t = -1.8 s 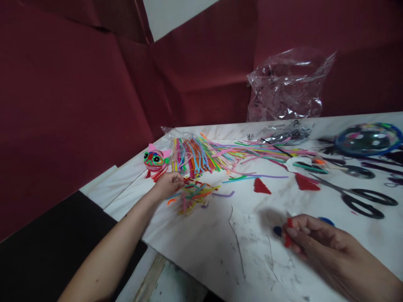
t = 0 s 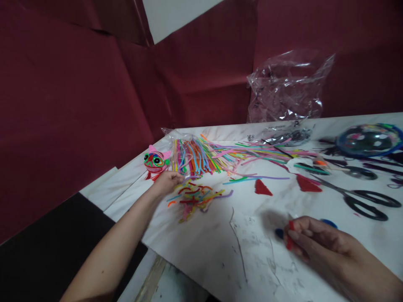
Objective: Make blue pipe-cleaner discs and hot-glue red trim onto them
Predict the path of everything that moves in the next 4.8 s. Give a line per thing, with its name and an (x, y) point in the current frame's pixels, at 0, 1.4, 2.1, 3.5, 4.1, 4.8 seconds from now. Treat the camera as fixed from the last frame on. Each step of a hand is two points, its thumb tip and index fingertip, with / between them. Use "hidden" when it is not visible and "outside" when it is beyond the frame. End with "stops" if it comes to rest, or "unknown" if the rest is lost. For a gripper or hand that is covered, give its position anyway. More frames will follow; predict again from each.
small bunch of red and white pipe-cleaner pieces: (290, 235) (296, 225) (299, 228) (299, 224) (308, 227) (296, 230)
left hand: (182, 181)/(181, 184) (293, 228)/(285, 220) (299, 226)/(287, 228) (296, 228)/(292, 240) (295, 227)/(298, 241) (187, 182)/(188, 186)
right hand: (289, 232)/(290, 238) (298, 221)/(301, 230) (301, 223)/(302, 228) (302, 222)/(302, 234) (306, 214)/(317, 235) (297, 224)/(296, 234)

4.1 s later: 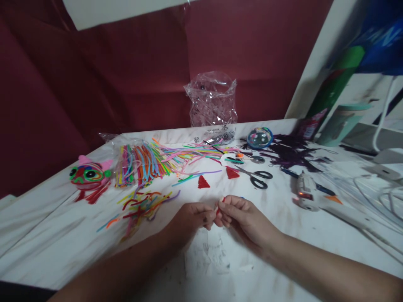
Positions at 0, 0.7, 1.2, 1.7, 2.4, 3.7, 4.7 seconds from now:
small bunch of red and white pipe-cleaner pieces: (220, 211) (216, 216) (216, 216) (215, 215) (213, 212) (216, 209) (221, 201)
short light-blue pipe-cleaner piece: (105, 226) hidden hidden hidden (198, 222) (204, 224) (203, 221)
left hand: (215, 214)/(218, 224) (129, 197)/(131, 201) (129, 219)/(133, 216) (121, 215)/(120, 218) (207, 211)/(205, 206) (216, 217)/(214, 225) (200, 225)/(199, 232)
right hand: (217, 202)/(224, 216) (215, 211)/(217, 219) (215, 211)/(218, 219) unknown

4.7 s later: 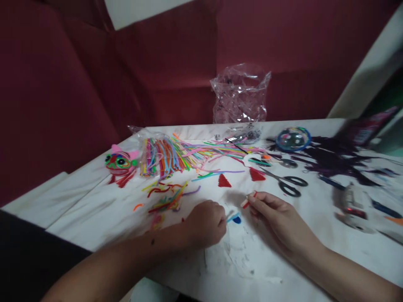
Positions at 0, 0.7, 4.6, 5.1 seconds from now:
small bunch of red and white pipe-cleaner pieces: (248, 200) (242, 206) hidden (239, 203)
left hand: (221, 221)/(220, 227) (168, 201)/(170, 203) (158, 181)/(160, 183) (168, 186)/(167, 186)

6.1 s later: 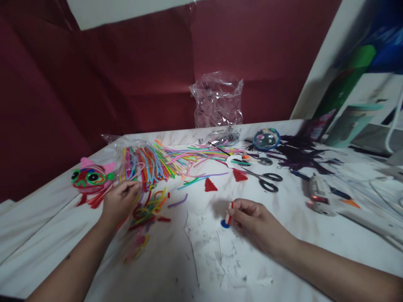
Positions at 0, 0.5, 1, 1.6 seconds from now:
tangle of multicolored pipe-cleaner scraps: (148, 211) (148, 211) (148, 220) (147, 215)
left hand: (139, 186)/(140, 186) (140, 187)/(142, 188) (150, 221)/(156, 214) (154, 204)/(153, 208)

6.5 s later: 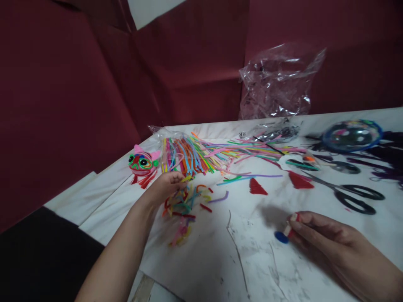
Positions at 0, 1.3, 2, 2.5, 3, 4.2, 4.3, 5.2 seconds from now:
small bunch of red and white pipe-cleaner pieces: hidden hidden (292, 228) (291, 228) hidden (300, 227) stops
short light-blue pipe-cleaner piece: hidden hidden hidden hidden hidden (224, 189) (223, 185) (281, 225)
tangle of multicolored pipe-cleaner scraps: (186, 202) (185, 204) (186, 205) (184, 208) (182, 205) (185, 213) stops
left hand: (187, 186)/(183, 186) (181, 186)/(187, 185) (190, 190)/(195, 187) (187, 195)/(189, 197) (186, 191)/(189, 193) (223, 183)/(220, 186) (222, 181)/(220, 185) (280, 227)/(274, 230)

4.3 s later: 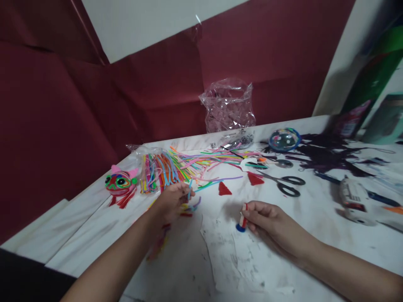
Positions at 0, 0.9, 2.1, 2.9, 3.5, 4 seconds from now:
small bunch of red and white pipe-cleaner pieces: (244, 216) (244, 217) (243, 226) stops
short light-blue pipe-cleaner piece: (190, 193) (232, 218) (184, 195) (175, 229) stops
curved yellow pipe-cleaner piece: (160, 252) (160, 252) (160, 252) (160, 252) (160, 252) (147, 233)
left hand: (191, 190)/(190, 194) (233, 220)/(231, 224) (184, 198)/(184, 200) (152, 249)/(156, 251) (144, 248)/(147, 249) (143, 239)/(145, 239)
right hand: (241, 211)/(247, 222) (242, 211)/(247, 223) (241, 219)/(245, 231) (240, 223)/(244, 232) (240, 226)/(245, 230) (243, 225)/(247, 228)

